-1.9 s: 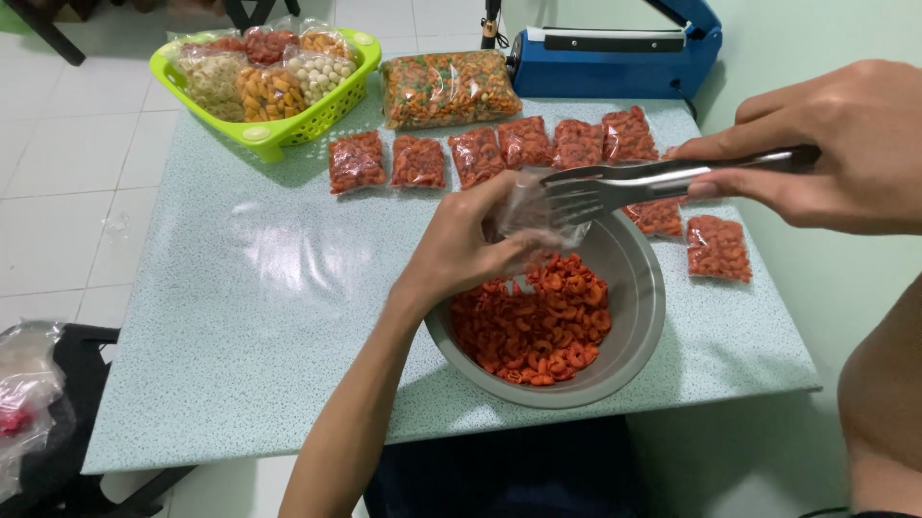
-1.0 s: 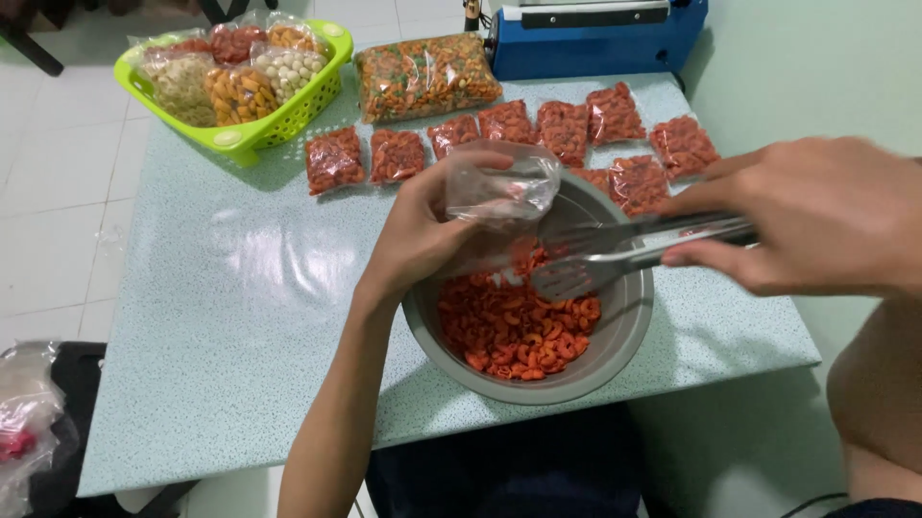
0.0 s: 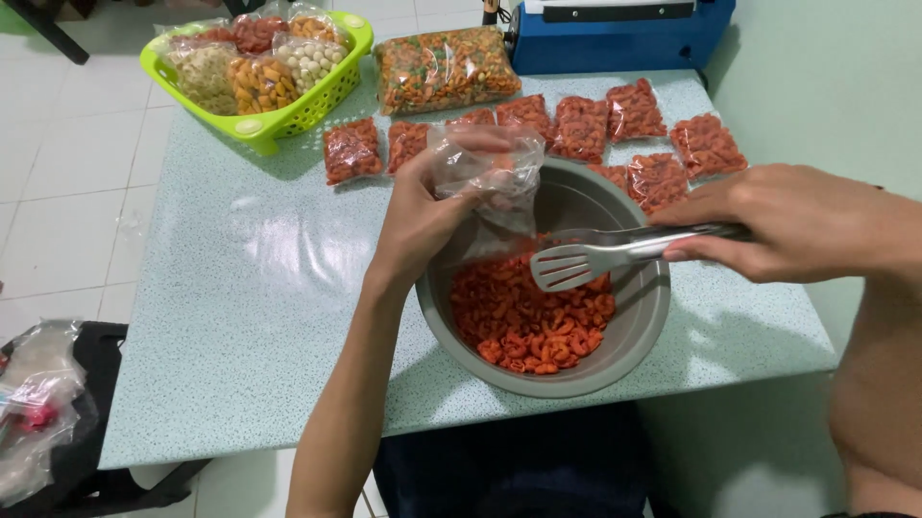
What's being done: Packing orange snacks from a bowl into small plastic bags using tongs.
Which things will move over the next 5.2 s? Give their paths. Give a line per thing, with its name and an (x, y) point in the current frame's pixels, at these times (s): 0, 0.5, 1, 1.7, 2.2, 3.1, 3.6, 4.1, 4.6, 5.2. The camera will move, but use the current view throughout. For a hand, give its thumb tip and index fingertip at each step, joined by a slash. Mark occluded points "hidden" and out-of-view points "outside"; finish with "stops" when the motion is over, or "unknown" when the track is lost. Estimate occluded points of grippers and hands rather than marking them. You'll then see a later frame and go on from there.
metal tongs: (670, 243) (696, 148) (692, 144) (644, 191) (721, 232) (601, 245) (612, 255) (746, 177) (691, 162) (724, 143)
small clear plastic bag: (490, 187) (506, 225) (514, 235) (513, 235) (511, 210) (480, 177) (490, 192) (501, 207) (517, 225) (512, 220)
left hand: (506, 178)/(509, 151) (531, 220)/(531, 184) (532, 232)/(531, 175) (523, 229)/(540, 173) (516, 218)/(520, 187) (483, 180)/(498, 144) (489, 176)/(498, 161) (514, 206)/(508, 178) (532, 230)/(527, 186) (528, 227)/(536, 171)
right hand: (671, 256)/(649, 224) (733, 166)/(703, 125) (717, 165)/(692, 116) (666, 208)/(649, 162) (712, 260)/(728, 207) (574, 275)/(566, 222) (602, 281)/(594, 246) (771, 194)/(734, 160) (703, 182)/(682, 135) (735, 181)/(735, 104)

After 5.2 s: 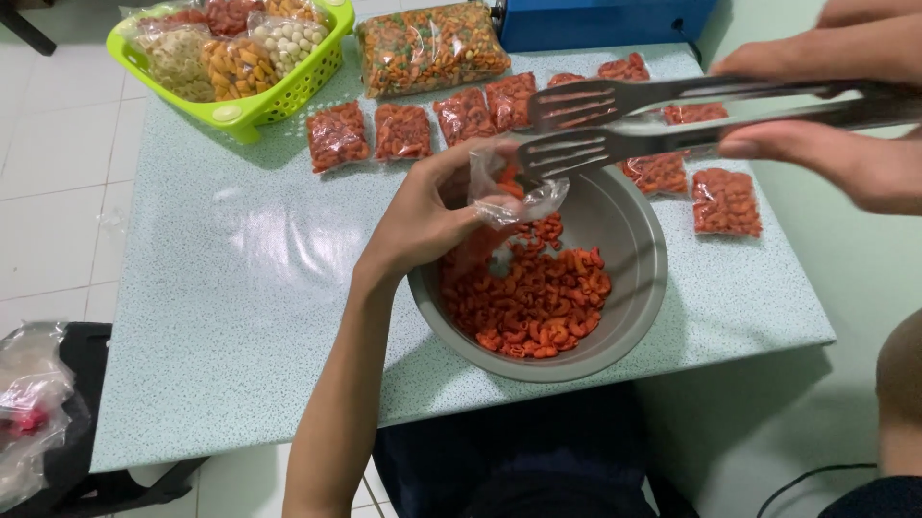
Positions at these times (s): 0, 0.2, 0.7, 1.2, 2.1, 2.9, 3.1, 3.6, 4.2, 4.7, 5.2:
metal tongs: (720, 112) (755, 161) (578, 213) (600, 217) (622, 224) (649, 124) (642, 132) (666, 134) (632, 230) (606, 235) (606, 235)
small clear plastic bag: (504, 199) (495, 181) (473, 171) (474, 181) (479, 180) (489, 197) (495, 196) (518, 201) (487, 162) (496, 176) (511, 120)
left hand: (521, 206)/(528, 147) (508, 180)/(513, 132) (468, 147)/(473, 102) (478, 157)/(486, 128) (484, 159)/(494, 149) (512, 209)/(500, 133) (516, 211)/(506, 135) (526, 213)/(545, 151) (488, 141)/(502, 124) (502, 155)/(517, 131) (527, 193)/(514, 114)
right hand: (732, 151)/(731, 71) (756, 185)/(760, 134) (564, 234)/(579, 197) (589, 243)/(563, 212) (613, 241)/(599, 223) (669, 140)/(658, 104) (665, 159)/(658, 107) (685, 151)/(672, 103) (624, 258)/(618, 203) (528, 187)/(523, 133) (528, 58)/(557, 72)

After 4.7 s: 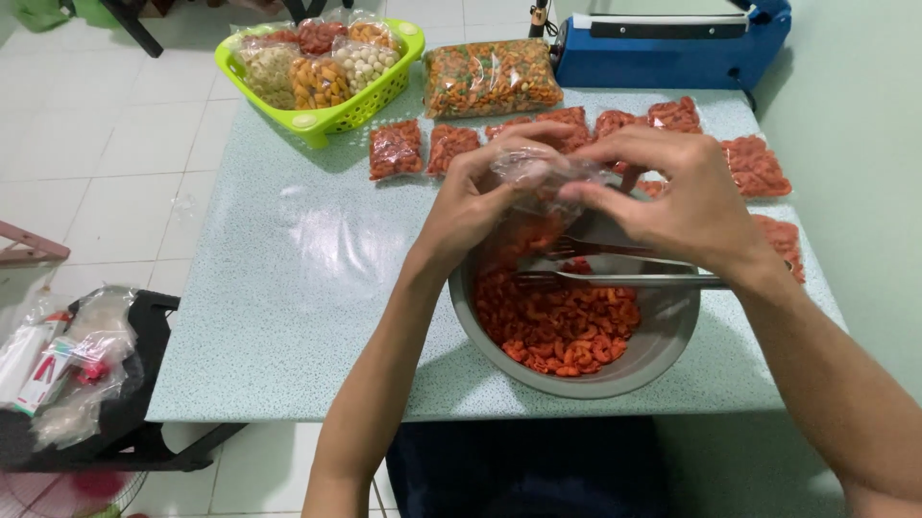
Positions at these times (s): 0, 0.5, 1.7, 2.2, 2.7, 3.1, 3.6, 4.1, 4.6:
small clear plastic bag: (540, 194) (560, 145) (537, 131) (531, 128) (555, 131) (549, 162) (557, 184) (552, 178) (538, 208)
left hand: (548, 175)/(564, 155) (567, 212)/(563, 140) (541, 176)/(543, 155) (530, 160)/(530, 153) (531, 161)/(528, 172) (516, 178)/(522, 119) (544, 189)/(535, 124) (548, 171)/(547, 150) (546, 182)/(532, 168)
right hand: (569, 207)/(570, 158) (581, 92)/(606, 106) (549, 165)/(544, 143) (551, 182)/(541, 142) (612, 104)/(614, 79) (577, 119)/(584, 129) (583, 123)/(570, 124) (591, 130)/(574, 148) (570, 209)/(572, 196)

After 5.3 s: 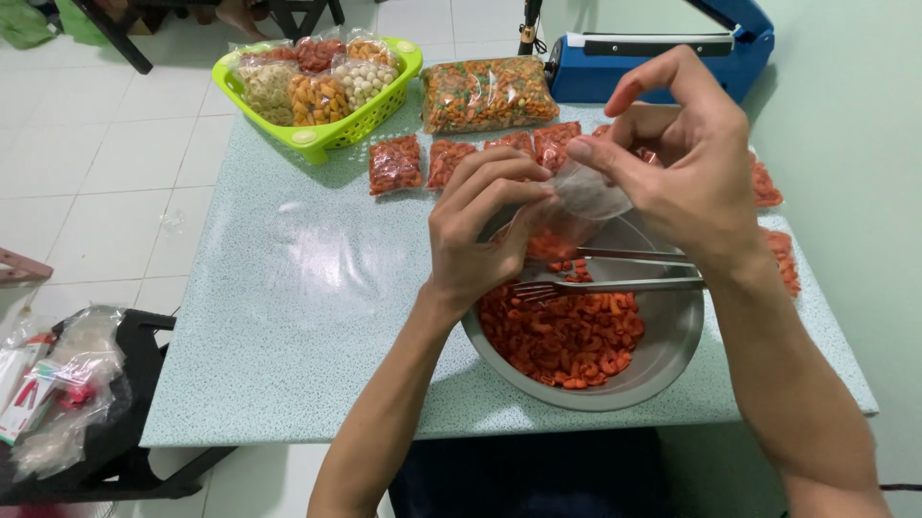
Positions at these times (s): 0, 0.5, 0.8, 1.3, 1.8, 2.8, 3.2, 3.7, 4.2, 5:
small clear plastic bag: (573, 206) (562, 220) (571, 210) (574, 212) (564, 210) (551, 249) (574, 225) (583, 209) (586, 218) (535, 162)
left hand: (554, 198)/(548, 198) (543, 198)/(541, 199) (558, 220)/(535, 173) (562, 232)/(563, 159) (553, 220)/(557, 176) (519, 201)/(535, 195) (555, 265)/(557, 146) (564, 231)/(579, 219) (558, 234)/(575, 227) (543, 198)/(551, 194)
right hand: (562, 145)/(611, 118) (571, 195)/(560, 145) (571, 162)/(576, 122) (619, 159)/(560, 118) (590, 198)/(570, 145) (585, 270)/(569, 257) (601, 239)/(565, 209) (623, 187)/(588, 186) (599, 186)/(577, 177) (635, 300)/(611, 238)

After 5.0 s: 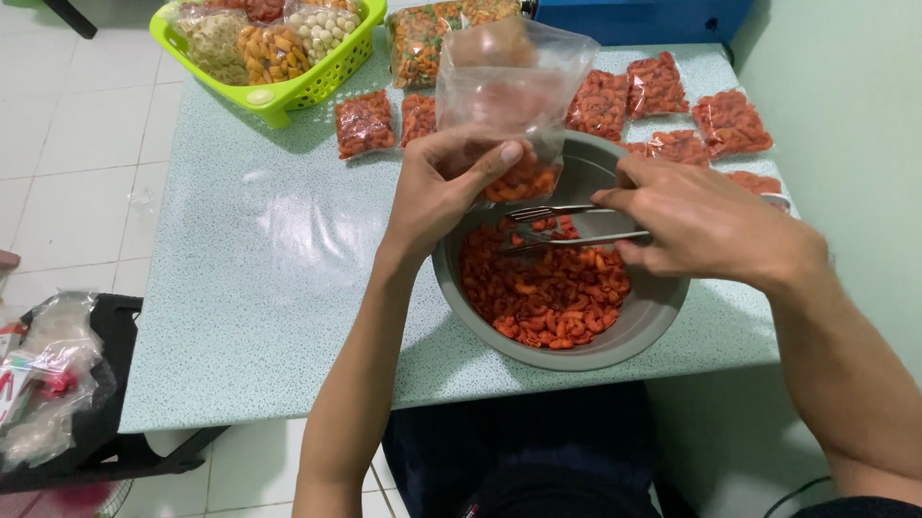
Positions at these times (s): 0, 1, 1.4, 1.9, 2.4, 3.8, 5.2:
metal tongs: (631, 223) (589, 212) (575, 220) (603, 220) (714, 179) (774, 147) (622, 233)
small clear plastic bag: (509, 112) (511, 112) (513, 109) (518, 117) (507, 125) (515, 136) (533, 167)
left hand: (518, 153)/(528, 148) (525, 148)/(533, 141) (524, 147)/(526, 133) (525, 147)/(532, 127) (511, 145)/(522, 122) (512, 156)/(524, 110) (533, 181)/(543, 142)
right hand: (620, 258)/(595, 193) (577, 238)/(565, 209) (564, 244)/(572, 230) (578, 225)/(582, 234) (720, 194)/(678, 180) (764, 186)/(755, 138) (577, 140)/(579, 98)

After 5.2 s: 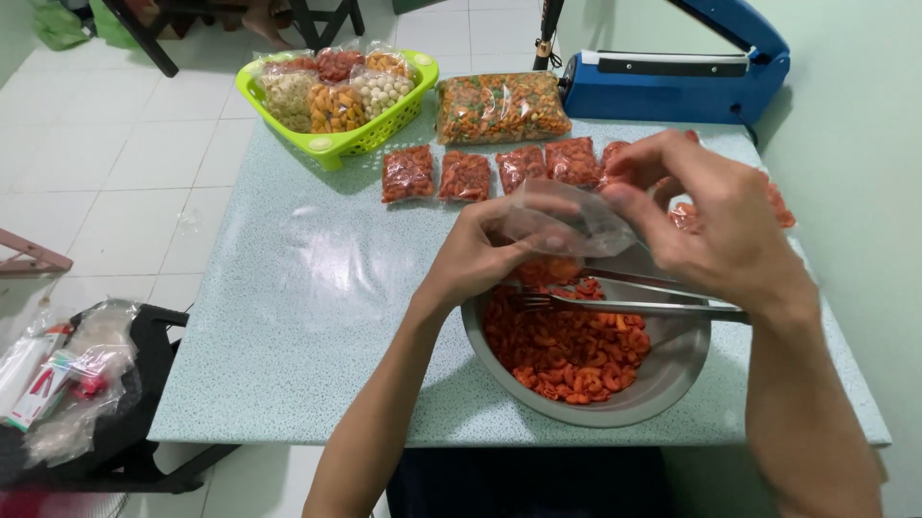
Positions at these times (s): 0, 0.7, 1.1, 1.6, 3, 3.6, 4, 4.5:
metal tongs: (644, 295) (644, 295) (644, 295) (644, 295) (641, 275) (661, 306) (650, 305) (649, 296)
small clear plastic bag: (562, 230) (573, 238) (538, 227) (570, 226) (550, 183) (549, 180) (548, 185) (557, 192)
left hand: (561, 243)/(572, 209) (559, 246)/(565, 242) (552, 241)/(562, 230) (558, 240)/(561, 232) (556, 235)/(573, 216) (556, 231)/(572, 213) (553, 228)/(571, 216) (559, 233)/(571, 223)
right hand: (603, 211)/(607, 175) (630, 239)/(600, 176) (579, 246)/(516, 203) (604, 222)/(601, 173) (626, 302)/(619, 255) (649, 327)/(635, 289) (613, 322)/(623, 290) (613, 316)/(619, 292)

